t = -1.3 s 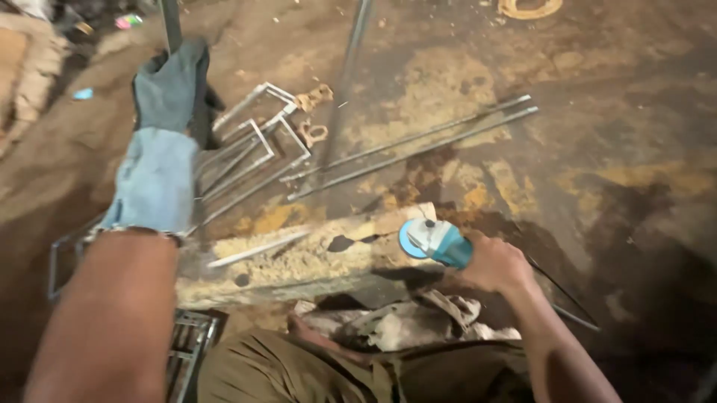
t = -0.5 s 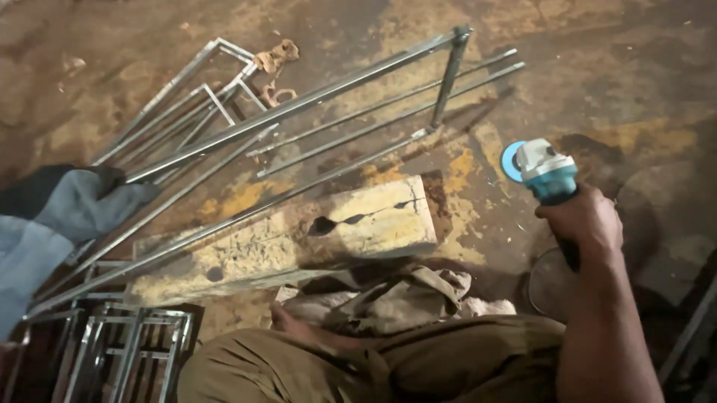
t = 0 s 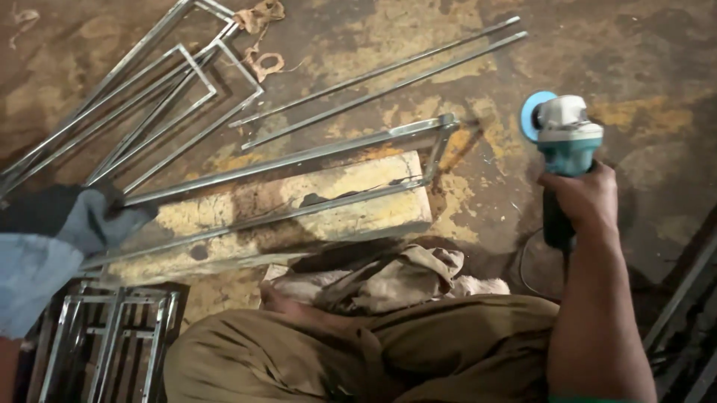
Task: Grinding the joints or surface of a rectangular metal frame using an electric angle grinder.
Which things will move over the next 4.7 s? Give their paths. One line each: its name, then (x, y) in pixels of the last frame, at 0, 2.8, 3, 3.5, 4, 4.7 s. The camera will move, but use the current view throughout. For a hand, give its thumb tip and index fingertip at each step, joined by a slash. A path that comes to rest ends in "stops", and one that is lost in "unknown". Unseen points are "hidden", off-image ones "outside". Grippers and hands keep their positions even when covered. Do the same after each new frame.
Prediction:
teal angle grinder with blue disc: (567, 148) (591, 201) (595, 164) (520, 151) (477, 171) (452, 181)
rectangular metal frame: (230, 207) (191, 273) (220, 237) (209, 250) (212, 257) (225, 239)
left hand: (143, 189)/(108, 188) (252, 197)/(231, 182) (320, 235)/(292, 219) (332, 246)/(328, 254) (316, 265)/(320, 265) (318, 262)/(322, 264)
right hand: (543, 179)/(564, 165) (609, 229)/(613, 187) (571, 190)/(573, 175) (506, 180)/(519, 158) (481, 206)/(499, 174) (461, 213)/(474, 182)

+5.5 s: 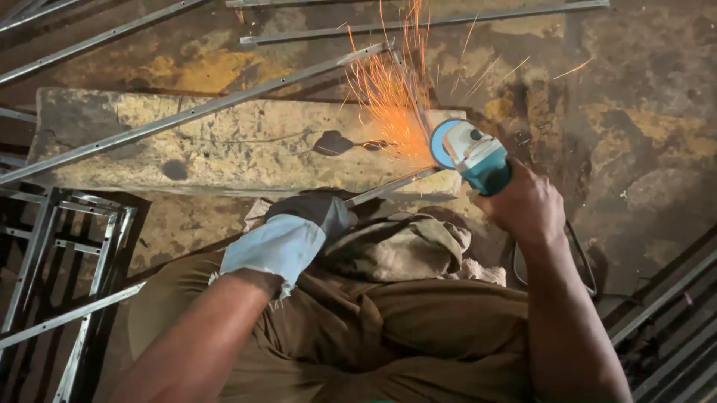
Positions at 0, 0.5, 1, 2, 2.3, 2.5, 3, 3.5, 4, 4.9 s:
teal angle grinder with blue disc: (481, 160) (477, 157) (499, 169) (479, 164) (474, 164) (472, 164) (470, 164) (482, 176) (471, 169) (466, 175)
rectangular metal frame: (205, 179) (203, 180) (201, 191) (197, 190) (199, 187) (200, 184) (198, 185) (202, 192) (201, 191) (198, 198)
left hand: (288, 242)/(288, 239) (342, 222)/(335, 221) (347, 222)/(337, 219) (340, 225)/(342, 221) (331, 226)/(332, 222) (326, 225)/(327, 224) (325, 223)/(325, 227) (348, 226)/(336, 224) (345, 222)/(345, 220) (339, 226)/(341, 222)
right hand: (472, 199)/(503, 158) (472, 199)/(500, 159) (496, 209)/(519, 171) (470, 205)/(501, 165) (469, 203)/(494, 166) (468, 204)/(497, 160) (473, 204)/(501, 172) (481, 215)/(506, 175) (471, 209)/(493, 175) (471, 209)/(493, 168)

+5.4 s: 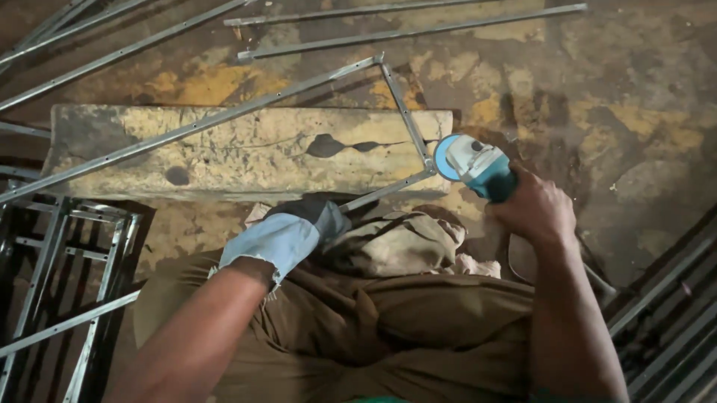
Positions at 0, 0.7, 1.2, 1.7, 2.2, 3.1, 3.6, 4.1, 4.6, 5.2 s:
teal angle grinder with blue disc: (485, 170) (464, 159) (461, 160) (469, 168) (493, 173) (469, 181) (471, 182) (492, 177) (461, 158) (461, 159)
left hand: (329, 219)/(334, 218) (317, 228)/(315, 236) (310, 234)/(298, 248) (327, 217)/(329, 224) (336, 210)/(336, 211) (340, 219)/(338, 221) (335, 220)/(334, 218) (327, 214)/(329, 216) (319, 216)/(321, 220) (306, 217)/(302, 222)
right hand: (491, 209)/(505, 168) (466, 196)/(491, 153) (470, 197)/(486, 161) (473, 205)/(500, 157) (495, 212)/(516, 179) (479, 219)/(493, 202) (479, 221)/(495, 204) (494, 220)/(516, 195) (459, 194)/(484, 154) (462, 192)/(487, 159)

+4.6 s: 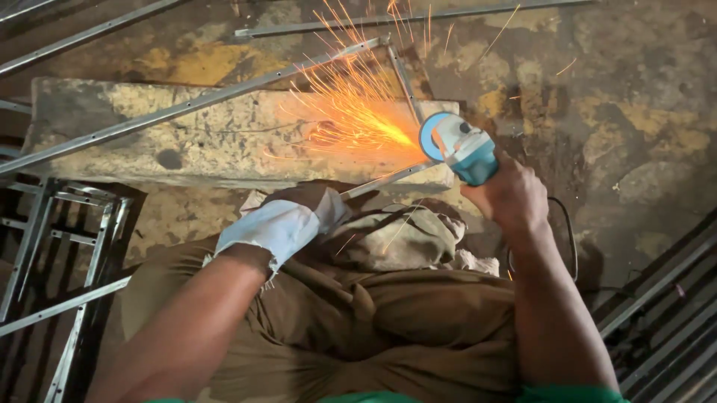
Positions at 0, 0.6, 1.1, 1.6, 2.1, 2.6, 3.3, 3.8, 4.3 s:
teal angle grinder with blue disc: (467, 152) (467, 154) (467, 153) (470, 145) (490, 171) (476, 153) (469, 152) (469, 144) (469, 145)
left hand: (319, 208)/(320, 212) (303, 206)/(299, 211) (326, 203)/(335, 202) (324, 215)/(331, 215) (330, 203)/(334, 206) (328, 200)/(336, 207) (328, 207)/(330, 200) (280, 194)/(302, 192) (332, 198)/(329, 198)
right hand: (463, 189)/(491, 149) (466, 188)/(494, 155) (468, 191)/(492, 154) (472, 189)/(495, 150) (497, 212)/(516, 184) (470, 189)/(499, 152) (471, 186)/(497, 147) stops

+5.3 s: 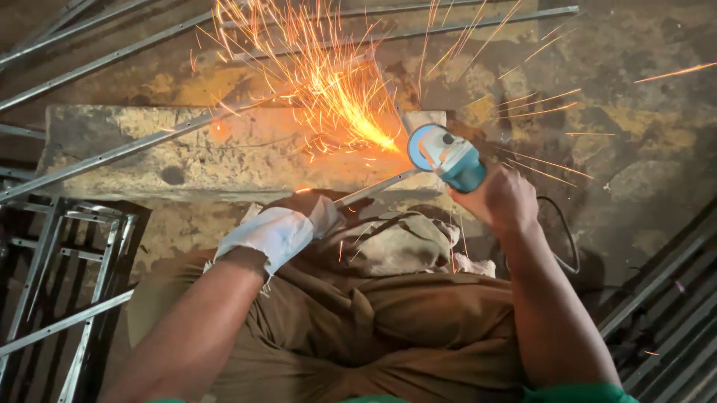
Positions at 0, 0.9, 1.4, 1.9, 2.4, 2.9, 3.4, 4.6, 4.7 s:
teal angle grinder with blue disc: (455, 161) (452, 155) (453, 158) (452, 163) (476, 176) (469, 180) (467, 182) (460, 175) (457, 175)
left hand: (287, 227)/(288, 224) (296, 216)/(295, 201) (278, 209)/(292, 188) (305, 226)/(315, 213) (321, 217)/(321, 218) (326, 214)/(322, 214) (324, 214)/(324, 214) (285, 211)/(296, 212) (280, 212)/(292, 213)
right hand: (448, 191)/(476, 162) (457, 189)/(477, 159) (457, 196)/(476, 149) (460, 197)/(483, 164) (481, 215)/(501, 182) (473, 214)/(486, 197) (469, 214)/(487, 199) stops

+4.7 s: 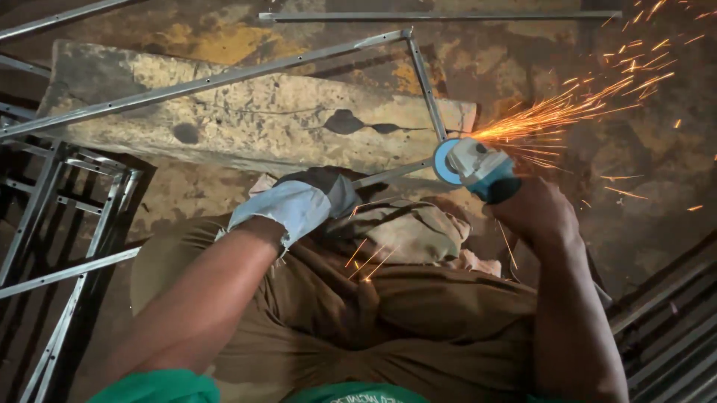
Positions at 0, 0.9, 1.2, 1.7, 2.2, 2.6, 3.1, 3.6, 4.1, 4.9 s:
teal angle grinder with blue disc: (486, 172) (482, 157) (481, 155) (486, 148) (481, 155) (481, 148) (482, 154) (497, 151) (483, 147) (479, 156)
left hand: (296, 188)/(306, 191) (266, 178)/(287, 180) (284, 162)/(313, 163) (288, 171)/(322, 163) (300, 210)/(318, 188) (327, 213)/(332, 198) (341, 182)/(345, 181) (337, 186)/(343, 181) (299, 194)/(296, 169) (323, 189)/(321, 201)
right hand: (490, 213)/(508, 199) (482, 199)/(512, 180) (476, 187)/(502, 164) (479, 187)/(510, 155) (479, 193)/(510, 157) (479, 187)/(507, 157) (483, 194)/(507, 158) (505, 190)/(522, 155) (477, 188)/(511, 146) (480, 187)/(508, 147)

